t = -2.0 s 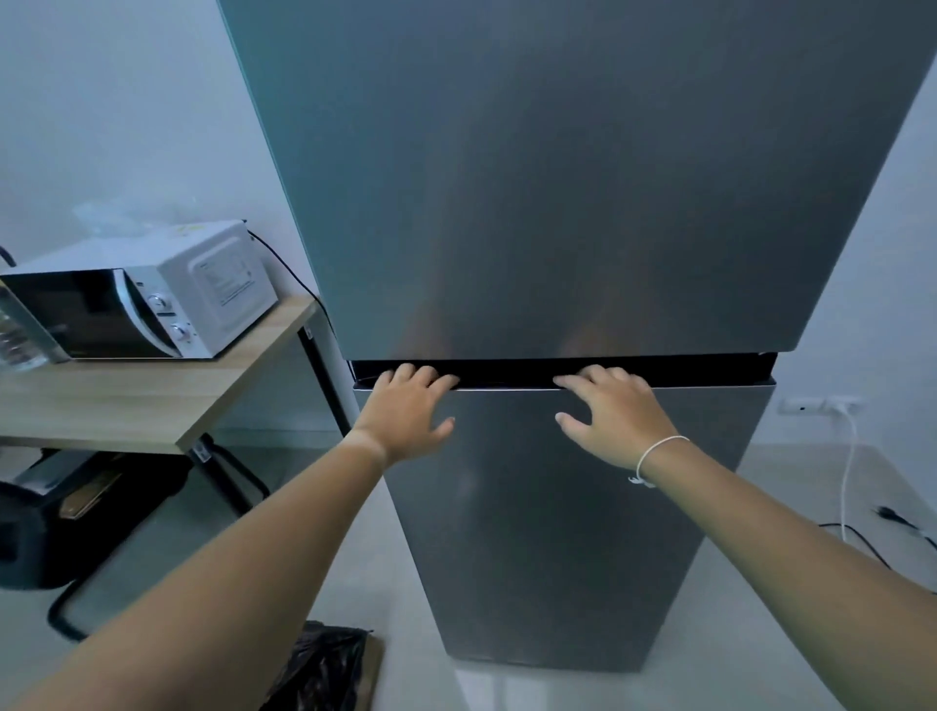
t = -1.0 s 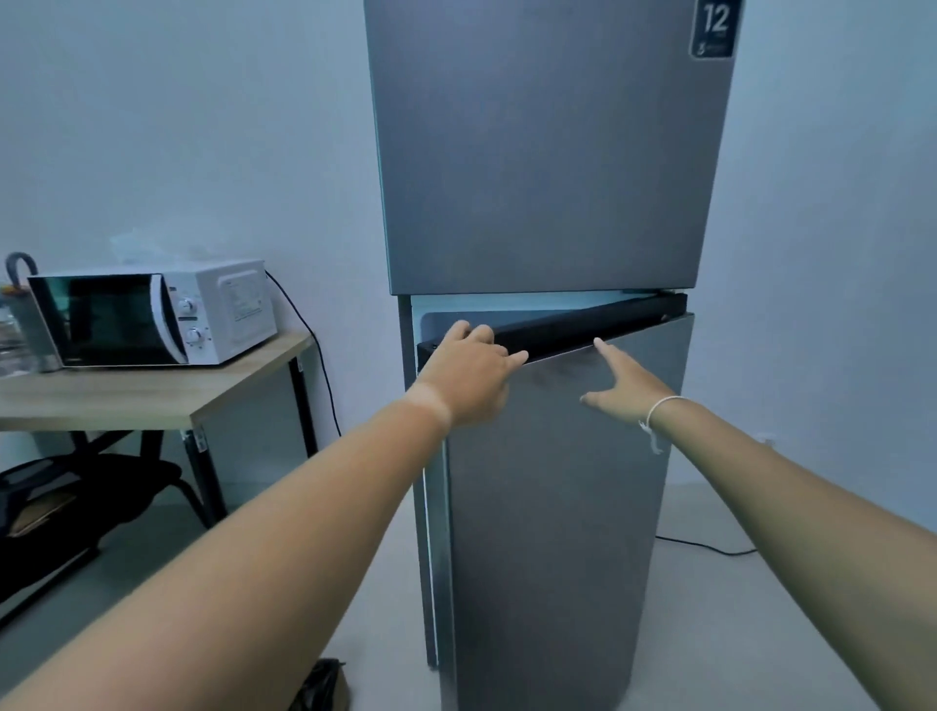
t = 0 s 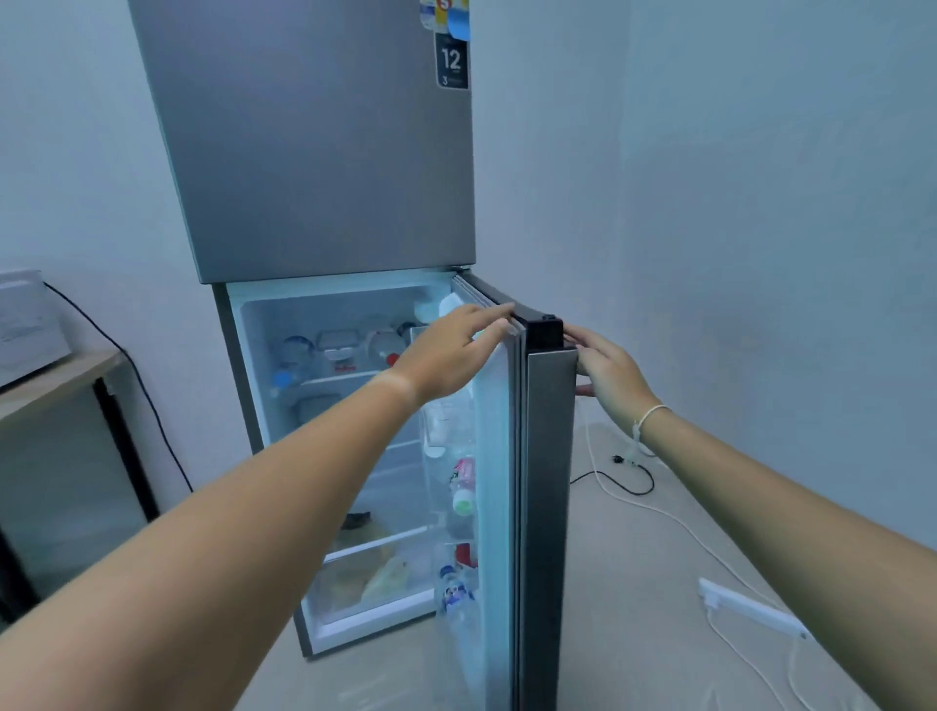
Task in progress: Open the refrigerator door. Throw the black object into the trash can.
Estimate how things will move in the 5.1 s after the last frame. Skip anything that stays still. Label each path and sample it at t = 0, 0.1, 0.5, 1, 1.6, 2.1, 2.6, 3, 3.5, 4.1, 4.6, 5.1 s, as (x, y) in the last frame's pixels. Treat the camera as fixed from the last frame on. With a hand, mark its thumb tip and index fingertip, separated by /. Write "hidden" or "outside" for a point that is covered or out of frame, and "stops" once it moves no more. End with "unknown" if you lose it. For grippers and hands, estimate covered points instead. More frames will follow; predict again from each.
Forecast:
gray lower refrigerator door: (505, 513) (524, 510) (552, 494) (563, 488) (601, 461) stops
left hand: (500, 322)/(511, 307) (504, 347)/(511, 326) (533, 401)/(531, 383) (564, 412)/(565, 375) (372, 434)/(370, 400) (286, 484)/(284, 457) (280, 428)/(273, 409) (281, 431)/(277, 416) (303, 452)/(302, 439) (333, 478)/(330, 470) (350, 496)/(346, 490) (351, 518)/(355, 509)
right hand: (569, 348)/(548, 326) (602, 329)/(577, 318) (631, 351)/(671, 291) (671, 352)/(702, 294) (466, 386)/(459, 344) (393, 458)/(390, 424) (377, 432)/(380, 407) (358, 401)/(356, 377) (335, 373)/(332, 337) (336, 381)/(326, 345) stops

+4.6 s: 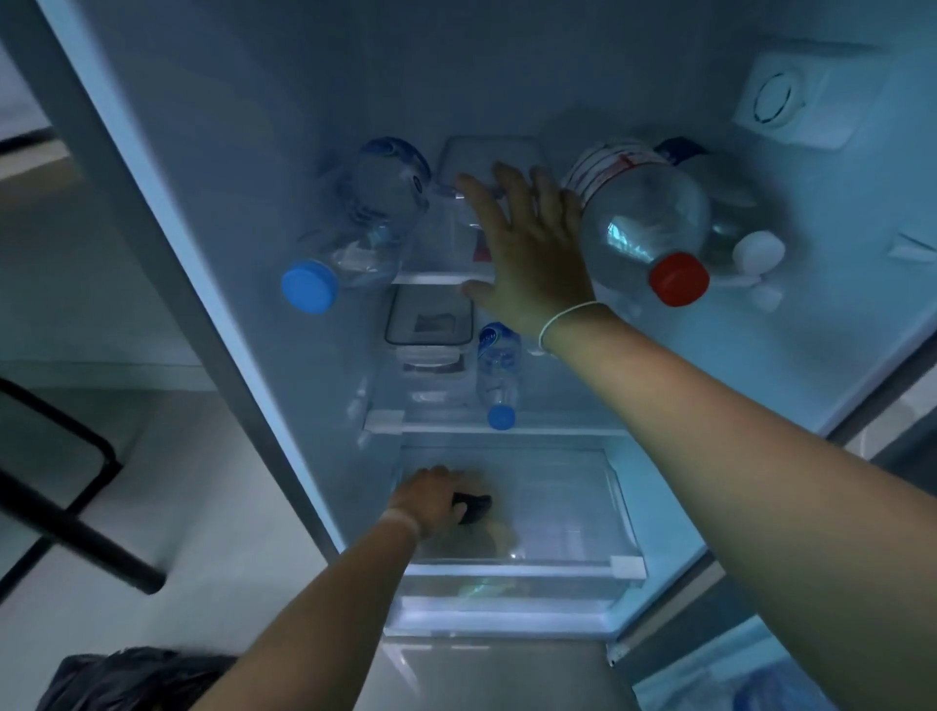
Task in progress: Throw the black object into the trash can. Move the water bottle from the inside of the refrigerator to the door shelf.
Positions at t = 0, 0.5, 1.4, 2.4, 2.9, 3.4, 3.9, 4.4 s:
small black object: (470, 507) (474, 505) (472, 498) (89, 700) outside outside hidden hidden
left hand: (462, 506)/(458, 477) (458, 520)/(467, 493) (457, 518)/(453, 490) outside outside outside (50, 617)/(58, 552) (208, 363)/(159, 270)
right hand: (468, 283)/(463, 172) (464, 283)/(463, 171) (461, 287)/(465, 171) (194, 348)/(309, 228) (180, 303)/(243, 221) (205, 305)/(259, 228) (252, 335)/(314, 220) (530, 380)/(586, 245)

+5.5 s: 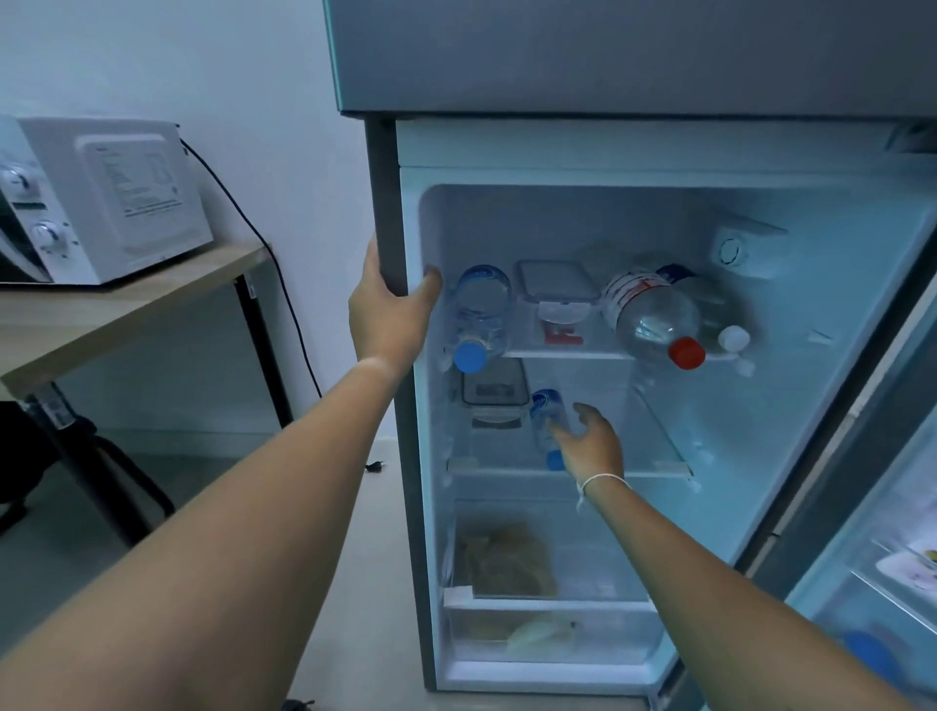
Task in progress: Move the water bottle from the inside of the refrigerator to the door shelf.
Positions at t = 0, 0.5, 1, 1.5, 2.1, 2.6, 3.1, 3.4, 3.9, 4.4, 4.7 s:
small water bottle with light blue cap: (549, 425) (547, 416) (556, 428) (598, 477) outside outside outside outside outside outside outside
left hand: (432, 267)/(406, 232) (427, 276)/(399, 244) (426, 279)/(394, 243) (431, 287)/(396, 241) (490, 405)/(422, 380) outside outside outside outside outside outside
right hand: (556, 419)/(568, 414) (523, 438)/(555, 418) (542, 450)/(560, 445) (600, 477)/(611, 496) outside outside outside outside outside outside outside

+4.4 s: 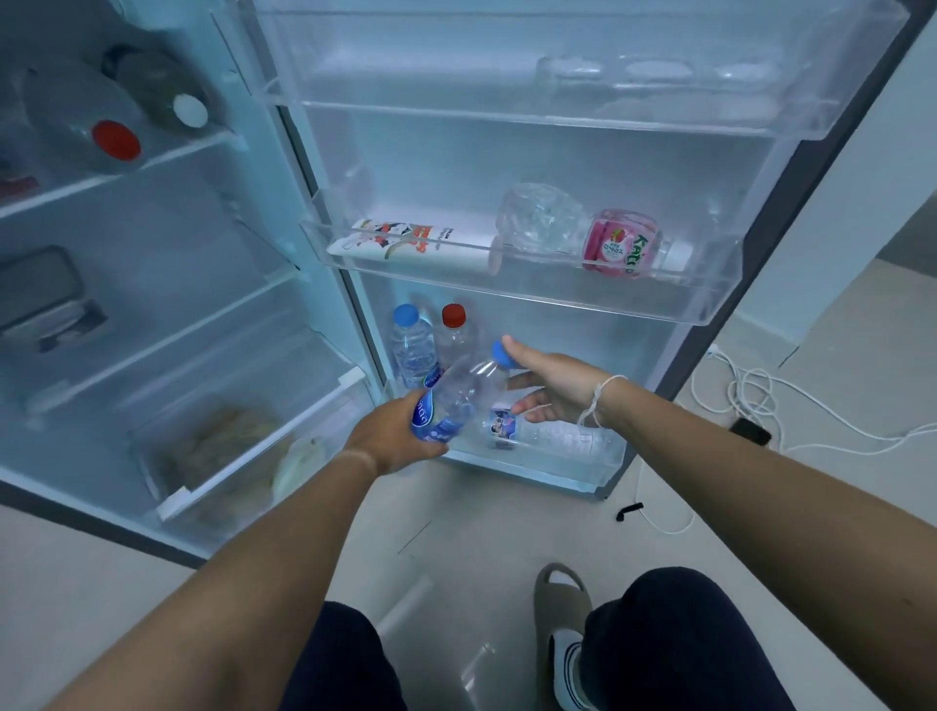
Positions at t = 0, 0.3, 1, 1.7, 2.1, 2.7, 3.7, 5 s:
small water bottle with light blue cap: (454, 402) (427, 401) (425, 389) (470, 359) (503, 358) (506, 373) (499, 383) (499, 383)
small water bottle with dark blue cap: (534, 432) (534, 432) (510, 424) (556, 384) (574, 381) (573, 380) (550, 376) (547, 384)
left hand: (451, 447)/(438, 400) (426, 443)/(412, 404) (429, 434)/(412, 390) (500, 405)/(472, 362) (527, 394)/(501, 361) (529, 396)/(492, 371) (495, 361)/(471, 333) (481, 254)/(485, 218)
right hand: (500, 338)/(492, 370) (499, 389)/(502, 382) (492, 430)/(487, 402) (534, 393)/(551, 354) (551, 376)/(572, 346) (557, 379)/(587, 343) (531, 382)/(560, 344) (591, 256)/(619, 207)

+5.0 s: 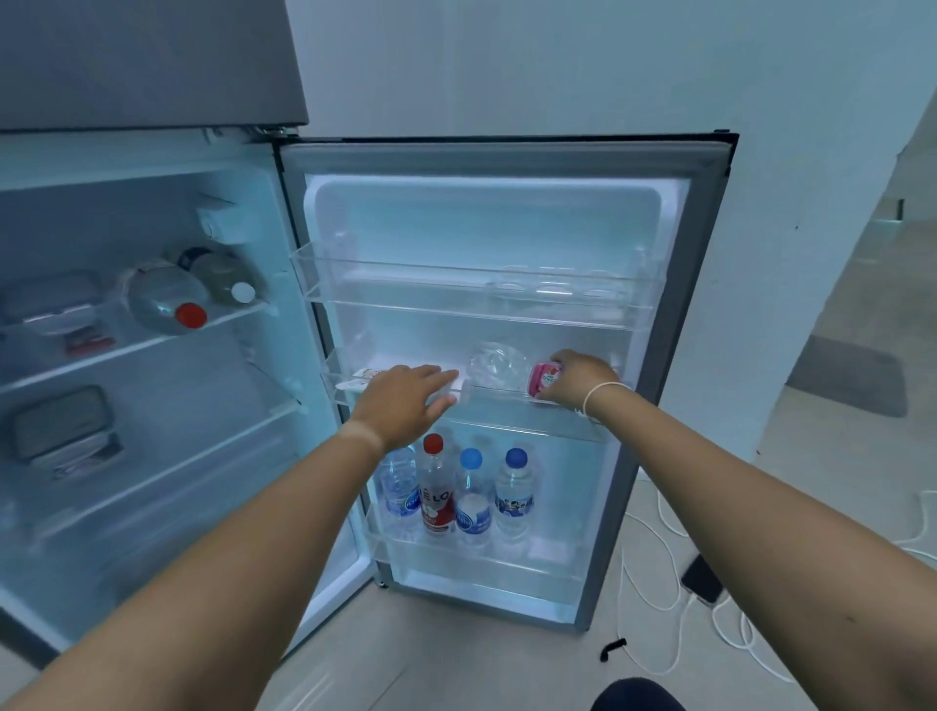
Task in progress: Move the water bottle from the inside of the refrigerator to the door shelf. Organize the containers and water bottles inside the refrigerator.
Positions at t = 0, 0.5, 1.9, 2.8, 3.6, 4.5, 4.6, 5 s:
clear bottle with pink label: (527, 374) (535, 357) (549, 521) (542, 519) (525, 568) hidden hidden hidden
left hand: (452, 395)/(455, 369) (432, 392)/(430, 374) (426, 385)/(431, 369) (424, 389)/(430, 372) (163, 424)/(148, 372) outside outside outside
right hand: (533, 396)/(552, 361) (547, 373)/(554, 350) (548, 512)/(548, 496) (547, 514)/(544, 489) (446, 491)/(442, 477) (162, 501)/(167, 483) (136, 487)/(146, 474) (36, 359)/(41, 352)

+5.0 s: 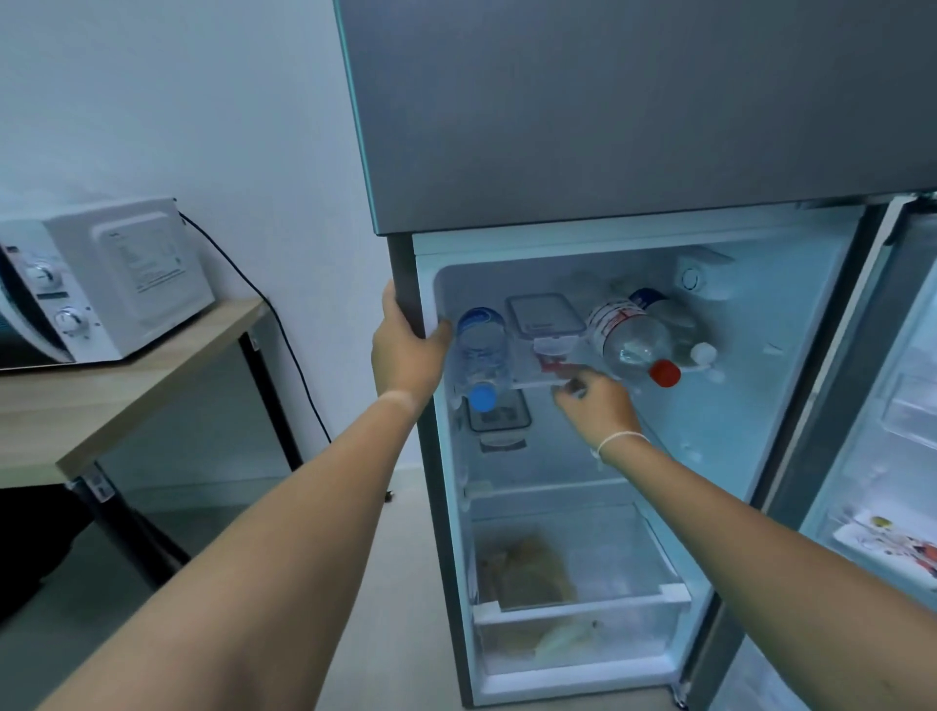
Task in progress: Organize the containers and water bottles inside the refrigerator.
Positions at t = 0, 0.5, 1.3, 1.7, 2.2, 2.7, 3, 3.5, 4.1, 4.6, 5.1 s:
clear lidded container with red label: (548, 330) (546, 329) (547, 329) (549, 338) (571, 370) (605, 463) (593, 462) (577, 442) (564, 422) (562, 416) (558, 413)
left hand: (445, 311)/(406, 285) (443, 313)/(410, 288) (446, 317)/(397, 277) (446, 318)/(399, 283) (450, 320)/(396, 280) (454, 360)/(413, 321) (448, 365)/(406, 326) (450, 369)/(400, 332) (453, 372)/(399, 338) stops
right hand: (559, 388)/(555, 378) (554, 338)/(577, 350) (543, 323)/(545, 337) (553, 320)/(553, 345) (579, 377)/(597, 390) (624, 486)/(625, 493) (606, 473)/(608, 481) (585, 442)/(589, 457) (573, 426)/(586, 436) (565, 425)/(574, 427) (557, 429)/(572, 426)

